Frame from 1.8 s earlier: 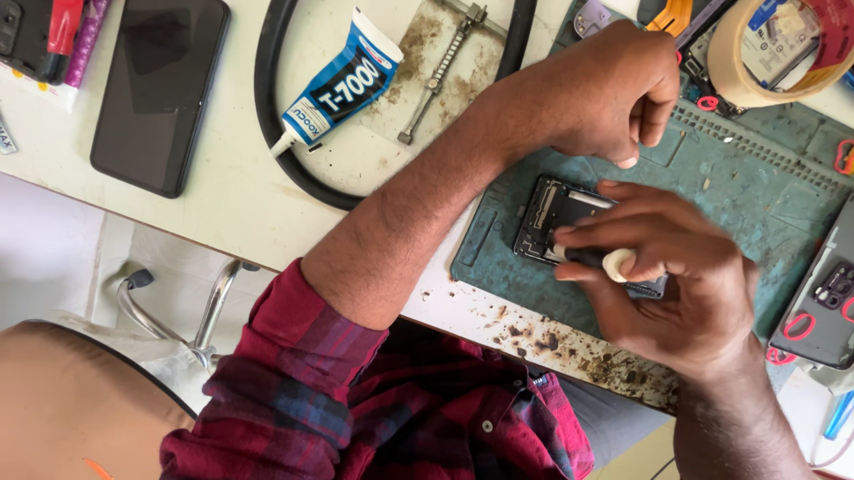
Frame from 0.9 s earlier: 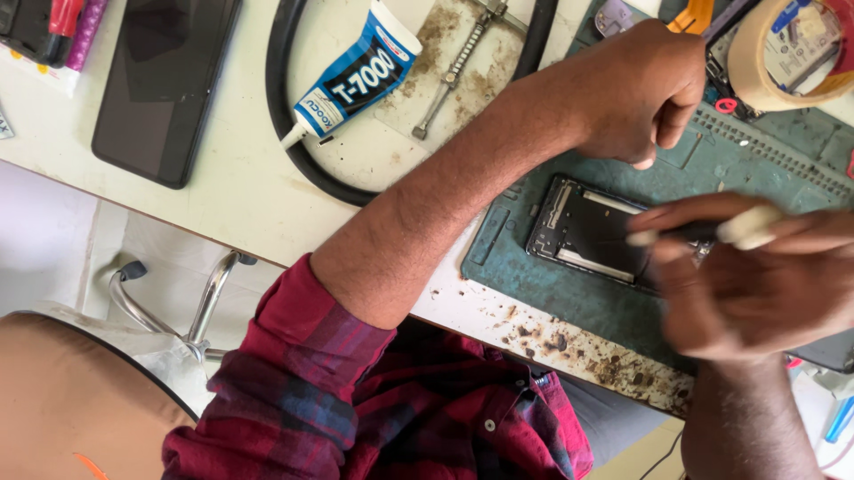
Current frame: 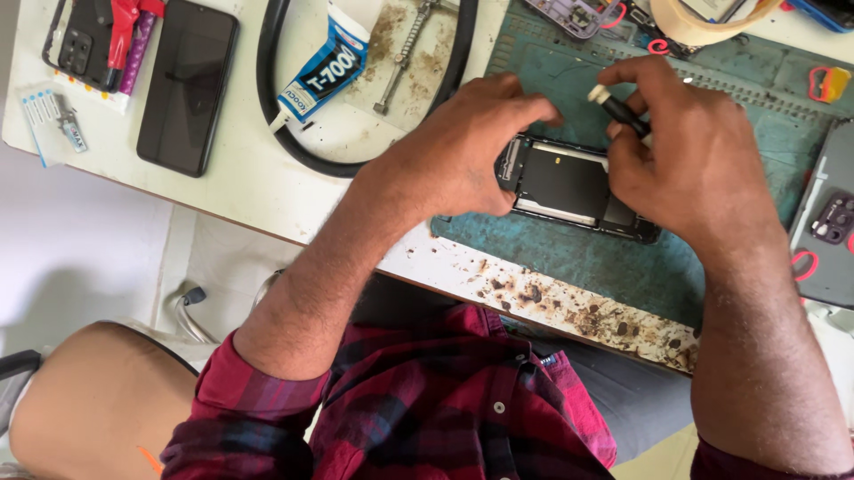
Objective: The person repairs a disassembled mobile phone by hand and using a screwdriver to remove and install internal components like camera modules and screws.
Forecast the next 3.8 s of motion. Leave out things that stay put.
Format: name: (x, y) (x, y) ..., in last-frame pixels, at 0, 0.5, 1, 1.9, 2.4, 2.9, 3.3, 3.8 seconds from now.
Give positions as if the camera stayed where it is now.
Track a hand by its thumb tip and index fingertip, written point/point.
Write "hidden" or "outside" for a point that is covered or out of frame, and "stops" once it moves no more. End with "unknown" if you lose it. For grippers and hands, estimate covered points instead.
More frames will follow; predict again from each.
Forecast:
black screwdriver with cream cap: (624, 115) (615, 112) (619, 109) (628, 95) (668, 74) (628, 102) (557, 168) (538, 200)
right hand: (625, 129)/(615, 74) (616, 130)/(606, 75) (619, 128)/(610, 72) (629, 117)/(628, 43) (670, 86)/(686, 16) (617, 110)/(685, 81) (546, 171)/(611, 146) (525, 207)/(586, 175)

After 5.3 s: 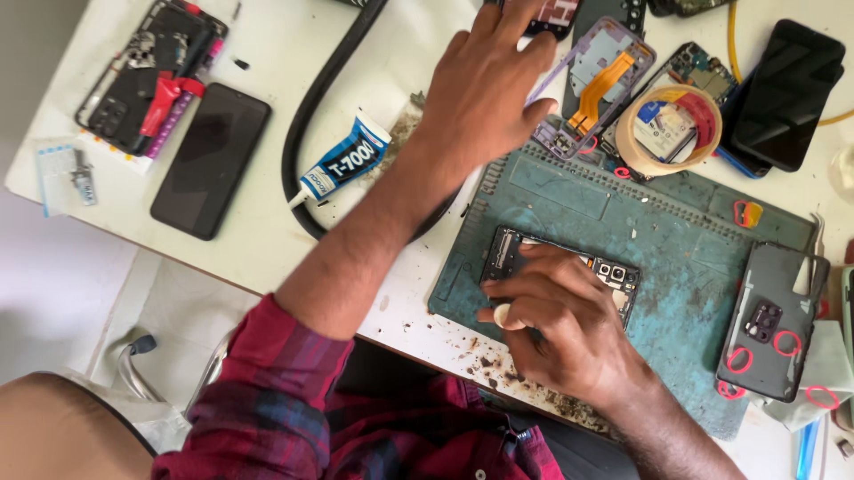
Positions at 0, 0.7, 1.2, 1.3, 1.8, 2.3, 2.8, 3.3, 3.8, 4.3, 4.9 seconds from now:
black screwdriver with cream cap: (504, 313) (512, 298) (507, 304) (516, 291) (547, 269) (542, 275) (528, 291) (517, 300) (516, 300) (532, 299) (540, 291)
left hand: (546, 105)/(539, 61) (537, 99)/(526, 72) (548, 83)/(533, 55) (543, 94)/(529, 69) (544, 92)/(530, 68) (537, 94)/(526, 76) (536, 99)/(522, 80) (535, 102)/(523, 85) (534, 103)/(525, 84) (536, 107)/(529, 84) (534, 107)/(534, 87)
right hand: (498, 309)/(516, 309) (493, 309)/(527, 297) (488, 306)/(518, 296) (498, 305)/(528, 292) (541, 275)/(589, 268) (535, 281)/(580, 270) (504, 298)/(560, 283) (498, 300)/(536, 293) (515, 301)/(535, 296) (514, 305)/(554, 295) (520, 302)/(565, 284)

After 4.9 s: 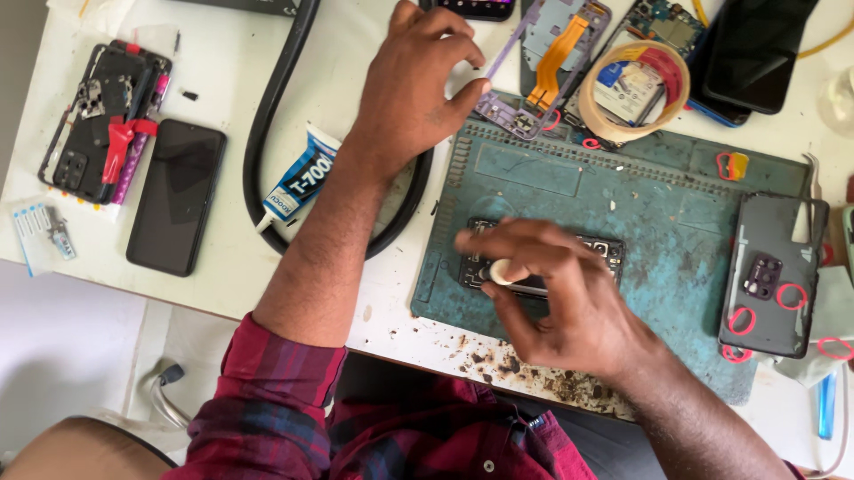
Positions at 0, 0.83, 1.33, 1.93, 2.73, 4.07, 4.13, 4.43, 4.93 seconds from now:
black screwdriver with cream cap: (500, 272) outside (845, 373) (822, 331) (756, 368) (730, 299) (726, 298) (833, 334) (826, 378)
purple camera lens cover: (762, 276) (762, 276) (762, 276) (775, 292) (694, 309) (651, 258) (649, 258) (602, 205) (586, 196)
left hand: (481, 85)/(475, 66) (586, 240)/(584, 222) (576, 250)/(576, 230) (569, 251)/(572, 233) (572, 253)/(570, 234) (655, 276)/(684, 233) (650, 274)/(678, 235) (612, 224)/(627, 198) (594, 209)/(609, 181)
right hand: (487, 285)/(517, 262) outside (804, 332)/(835, 331) (777, 306)/(816, 313) (719, 333)/(738, 326) (689, 273)/(687, 261) (683, 272)/(683, 259) (772, 303)/(797, 293) (761, 339)/(853, 346)

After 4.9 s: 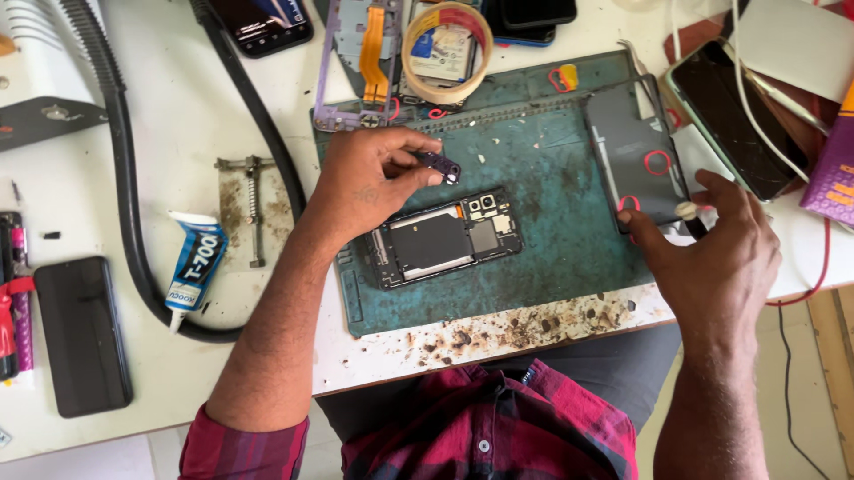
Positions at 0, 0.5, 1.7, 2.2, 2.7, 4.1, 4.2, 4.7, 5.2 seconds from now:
black screwdriver with cream cap: (695, 224) (752, 232) (712, 213) (620, 104) (629, 93) (505, 180) (507, 176) (551, 105) (561, 132)
grey phone back cover: (636, 153) (643, 120) (561, 230) stops
red rubber band: (657, 163) (598, 155) (603, 163) (603, 163) (603, 163) hidden hidden hidden hidden
red rubber band: (628, 205) (585, 217) (555, 197) stops
left hand: (438, 178)/(438, 148) (435, 180)/(435, 153) (433, 182)/(430, 145) (428, 186)/(423, 148) (427, 192)/(421, 152) (448, 184)/(451, 178) (445, 184)/(450, 181) (446, 187)/(455, 188) (445, 185)/(454, 187)
right hand: (635, 217)/(702, 186) (714, 190)/(721, 187) (668, 191)/(675, 188) (612, 108)/(611, 85) (608, 102)/(625, 86) (476, 173)/(472, 160) (470, 174)/(468, 162) (548, 117)/(585, 51) (549, 139)/(620, 99)

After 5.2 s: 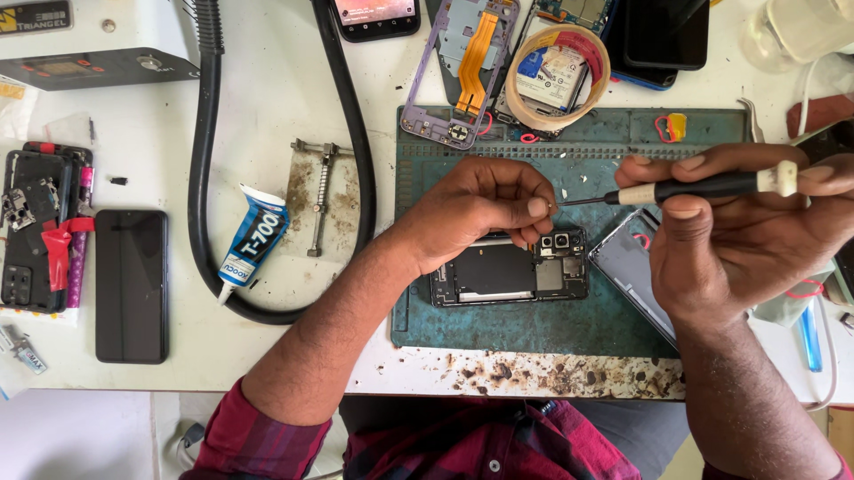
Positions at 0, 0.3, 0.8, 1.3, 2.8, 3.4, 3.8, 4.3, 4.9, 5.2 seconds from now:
black screwdriver with cream cap: (701, 188) (691, 189) (721, 166) (693, 154) (689, 160) (695, 155) (703, 144) (658, 150) (667, 137) (667, 142)
tiny screw: (555, 205) (554, 207) (581, 183) (585, 177) (603, 187) (608, 184) (606, 177) (567, 188) (581, 173) (581, 181)
left hand: (541, 207)/(548, 210) (539, 212)/(544, 213) (527, 195)/(527, 194) (425, 73)/(428, 66) (432, 46)/(419, 20) (439, 51)/(421, 15) (421, 48)/(406, 33) (415, 51)/(406, 33) (524, 188)/(521, 174) (521, 193)/(521, 186)
right hand: (685, 192)/(788, 170) (677, 190)/(777, 173) (690, 172)/(785, 151) (681, 155)/(769, 162) (664, 155)/(774, 160) (668, 151)/(774, 158) (678, 143)/(777, 148) (646, 141)/(727, 149) (650, 133)/(731, 131) (653, 140)/(731, 132)

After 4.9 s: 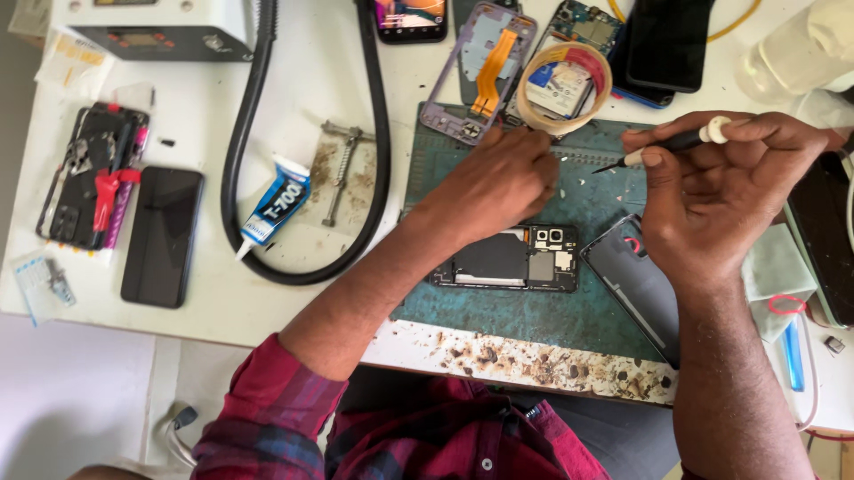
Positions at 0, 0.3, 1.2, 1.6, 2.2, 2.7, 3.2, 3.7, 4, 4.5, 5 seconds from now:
black screwdriver with cream cap: (674, 143) (674, 148) (726, 185) (702, 190) (710, 193) (705, 172) (628, 193) (603, 210) (601, 214) (615, 205) (632, 212)
tiny screw: (594, 172) (593, 180) (582, 177) (576, 175) (581, 182) (604, 213) hidden hidden hidden hidden hidden
left hand: (542, 192)/(539, 179) (539, 197)/(539, 190) (555, 176)/(556, 182) (560, 170)/(562, 184) (572, 179)/(570, 198) (596, 217)/(598, 214) (569, 248)/(584, 220) (571, 246)/(576, 223) (572, 248)/(575, 225) (564, 208)/(585, 199) (512, 113)/(505, 78)
right hand: (660, 140)/(730, 138) (662, 147)/(731, 140) (699, 166)/(713, 156) (678, 180)/(709, 171) (672, 172)/(696, 166) (658, 182)/(722, 155) (590, 203)/(665, 170) (575, 223)/(628, 194) (568, 227)/(625, 195) (602, 215)/(650, 185) (611, 225)/(672, 202)

